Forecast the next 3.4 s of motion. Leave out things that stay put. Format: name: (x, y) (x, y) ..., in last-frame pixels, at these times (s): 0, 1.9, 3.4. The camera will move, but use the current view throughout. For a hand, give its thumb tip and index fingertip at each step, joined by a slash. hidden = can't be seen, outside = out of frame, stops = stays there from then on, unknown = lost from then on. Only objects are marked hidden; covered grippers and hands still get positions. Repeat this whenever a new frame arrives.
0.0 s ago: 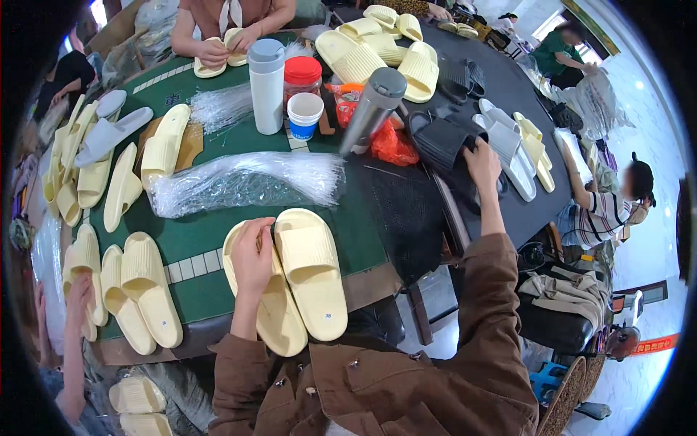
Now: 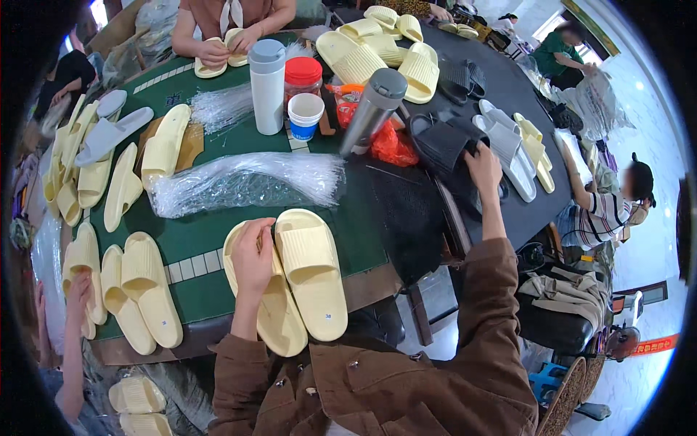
pair of pale yellow slippers: (288, 279) (132, 288) (132, 288)
pair of black slippers: (453, 154) (280, 265) (282, 273)
left hand: (266, 229)/(270, 222) (185, 292)/(174, 274) (289, 268)/(288, 243)
right hand: (464, 151)/(476, 151) (309, 270)/(300, 259) (343, 202)/(335, 195)

